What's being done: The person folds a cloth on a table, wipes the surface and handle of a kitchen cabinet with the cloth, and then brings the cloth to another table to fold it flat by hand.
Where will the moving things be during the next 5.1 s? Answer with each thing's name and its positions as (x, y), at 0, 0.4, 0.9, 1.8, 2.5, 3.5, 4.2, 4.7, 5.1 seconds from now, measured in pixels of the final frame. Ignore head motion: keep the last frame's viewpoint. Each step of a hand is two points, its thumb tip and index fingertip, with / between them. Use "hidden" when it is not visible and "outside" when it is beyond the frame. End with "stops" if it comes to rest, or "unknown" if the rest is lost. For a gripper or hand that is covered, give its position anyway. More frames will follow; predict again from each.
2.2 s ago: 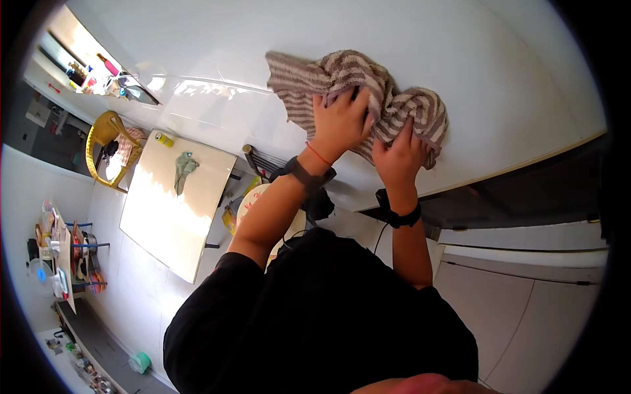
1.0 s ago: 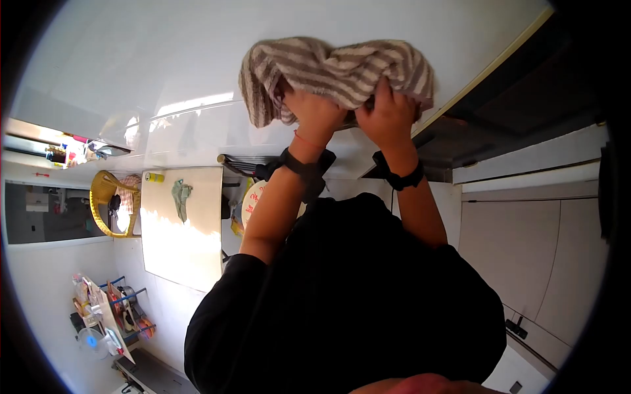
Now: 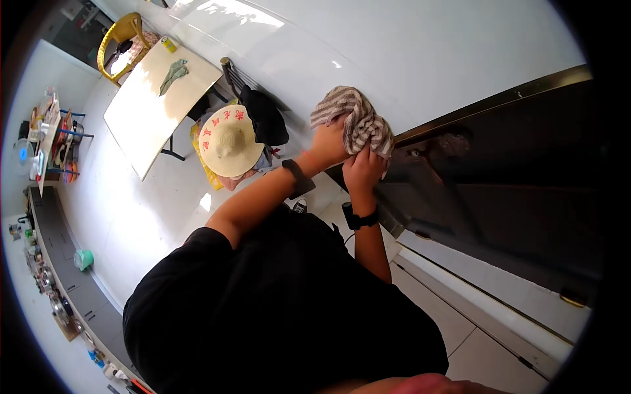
brown and beige striped cloth: (359, 120) (377, 126) (362, 167) (150, 292) (133, 289) (89, 275) (64, 270) (49, 251) (47, 237)
left hand: (365, 140)/(366, 119) (380, 149)/(384, 128) (361, 188)/(367, 168) (152, 299)/(132, 300) (137, 309)/(136, 311) (82, 280)/(83, 285) (65, 285)/(68, 287) (47, 267)/(50, 270) (46, 256)/(47, 260)
right hand: (356, 149)/(368, 132) (371, 158)/(389, 145) (354, 189)/(371, 177) (185, 272)/(182, 269) (124, 257)/(129, 256) (85, 257)/(86, 253) (58, 249)/(59, 246) (46, 225)/(47, 222) (50, 218)/(51, 213)

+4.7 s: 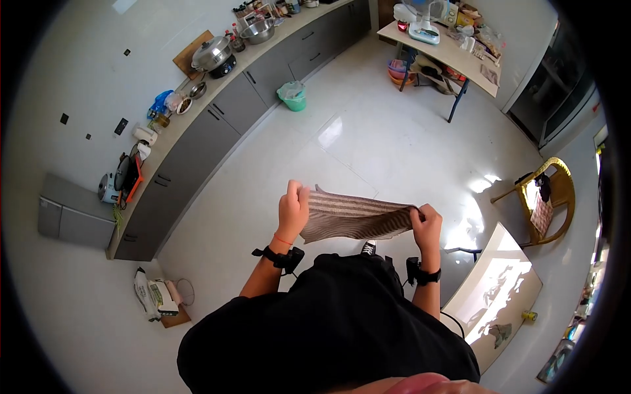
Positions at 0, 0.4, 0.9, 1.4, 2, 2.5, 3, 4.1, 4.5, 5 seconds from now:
brown and beige striped cloth: (353, 216) (369, 155) (355, 81) (366, 42) (343, 16) (319, 21) (309, 29) (305, 35) (304, 36) (298, 37)
left hand: (306, 186)/(301, 192) (322, 136)/(314, 139) (323, 66)/(317, 67) (332, 37)/(330, 39) (322, 22)/(320, 24) (304, 24)/(304, 27) (307, 31)/(307, 34) (306, 34)/(304, 35) (304, 36)/(303, 34) (300, 38)/(299, 36)
right hand: (413, 209)/(419, 218) (410, 172)/(417, 175) (399, 77)/(403, 81) (400, 45)/(400, 49) (371, 12)/(372, 13) (336, 13)/(337, 13) (322, 26)/(323, 27) (308, 35)/(309, 32) (309, 35)/(311, 33) (302, 36)/(303, 35)

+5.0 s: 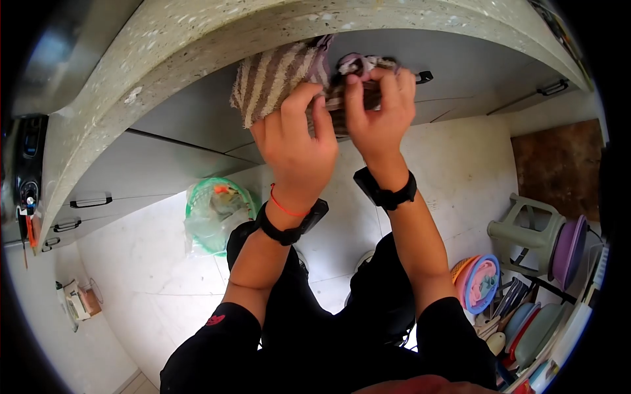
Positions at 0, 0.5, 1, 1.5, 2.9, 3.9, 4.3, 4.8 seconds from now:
brown and beige striped cloth: (315, 77) (339, 92) (338, 85) (314, 83) (348, 76) (393, 77) (403, 83) (379, 76)
left hand: (317, 99)/(315, 85) (314, 101)/(314, 88) (307, 100)/(305, 88) (312, 91)/(276, 74) (335, 96)/(330, 81) (363, 113)/(372, 94) (363, 110)/(367, 94) (356, 107)/(367, 80)
right hand: (353, 76)/(365, 79) (400, 78)/(404, 72) (428, 67)/(445, 57) (341, 93)/(343, 56) (391, 57)/(448, 38) (407, 68)/(445, 41) (449, 60)/(486, 51) (382, 85)/(409, 45)

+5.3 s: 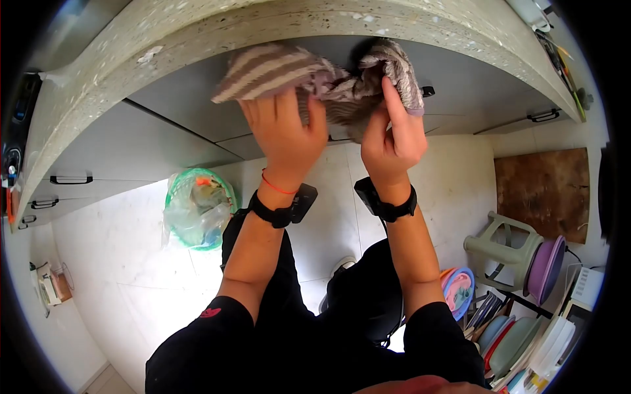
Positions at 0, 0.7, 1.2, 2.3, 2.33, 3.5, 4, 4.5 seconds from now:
brown and beige striped cloth: (330, 81) (332, 85) (339, 84) (282, 86) (282, 86) (277, 88) (274, 85) (308, 92)
left hand: (312, 95)/(295, 69) (320, 89)/(285, 58) (317, 93)/(309, 62) (276, 95)/(242, 67) (276, 96)/(242, 67) (281, 90)/(234, 75) (279, 86)/(240, 69) (287, 94)/(247, 71)
right hand: (391, 97)/(388, 73) (400, 77)/(415, 82) (407, 70)/(413, 77) (298, 98)/(291, 64) (300, 98)/(292, 67) (285, 119)/(268, 87) (295, 113)/(278, 79) (350, 96)/(359, 70)

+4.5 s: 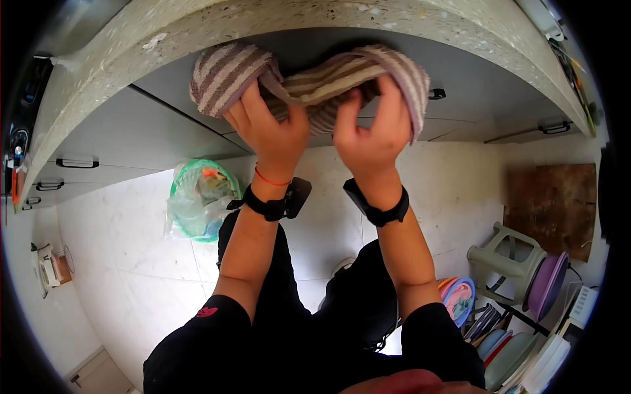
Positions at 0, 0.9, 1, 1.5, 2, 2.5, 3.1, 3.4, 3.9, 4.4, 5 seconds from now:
brown and beige striped cloth: (314, 86) (369, 94) (369, 94) (354, 104) (391, 104) (386, 108) (388, 106) (390, 107) (389, 107) stops
left hand: (294, 88)/(254, 62) (345, 101)/(361, 85) (344, 100)/(361, 83) (321, 103)/(328, 77) (365, 103)/(368, 93) (363, 104)/(368, 91) (361, 99)/(371, 90) (361, 99)/(371, 90) (362, 101)/(368, 90) (367, 103)/(365, 91) (362, 99)/(364, 88)
right hand: (357, 92)/(367, 66) (389, 105)/(389, 92) (389, 104)/(387, 92) (357, 118)/(361, 116) (423, 106)/(440, 95) (434, 107)/(439, 98) (421, 104)/(425, 100) (420, 106)/(425, 99) (425, 105)/(438, 96) (447, 104)/(433, 105) (439, 94)/(430, 102)

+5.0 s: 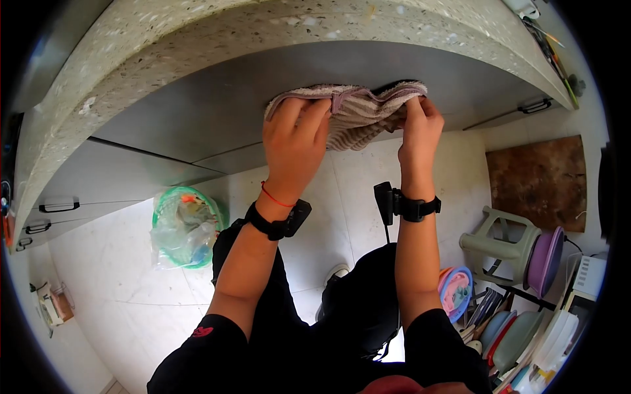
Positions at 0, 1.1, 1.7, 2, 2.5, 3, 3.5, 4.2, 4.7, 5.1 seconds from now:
brown and beige striped cloth: (353, 112) (354, 113) (323, 114) (312, 108) (325, 129) (330, 123) (338, 129) (335, 131) (333, 135) (322, 133)
left hand: (325, 113)/(326, 101) (324, 111)/(327, 110) (292, 109)/(287, 105) (293, 113)/(290, 108) (307, 125)/(301, 124) (315, 126)/(309, 123) stops
right hand: (409, 93)/(400, 102) (414, 101)/(410, 94) (343, 111)/(352, 104) (316, 111)/(325, 104) (336, 130)/(340, 124) (349, 115)/(350, 119) (381, 107)/(371, 110) (377, 112)/(366, 120) (370, 117)/(357, 121) (331, 124)/(321, 135)

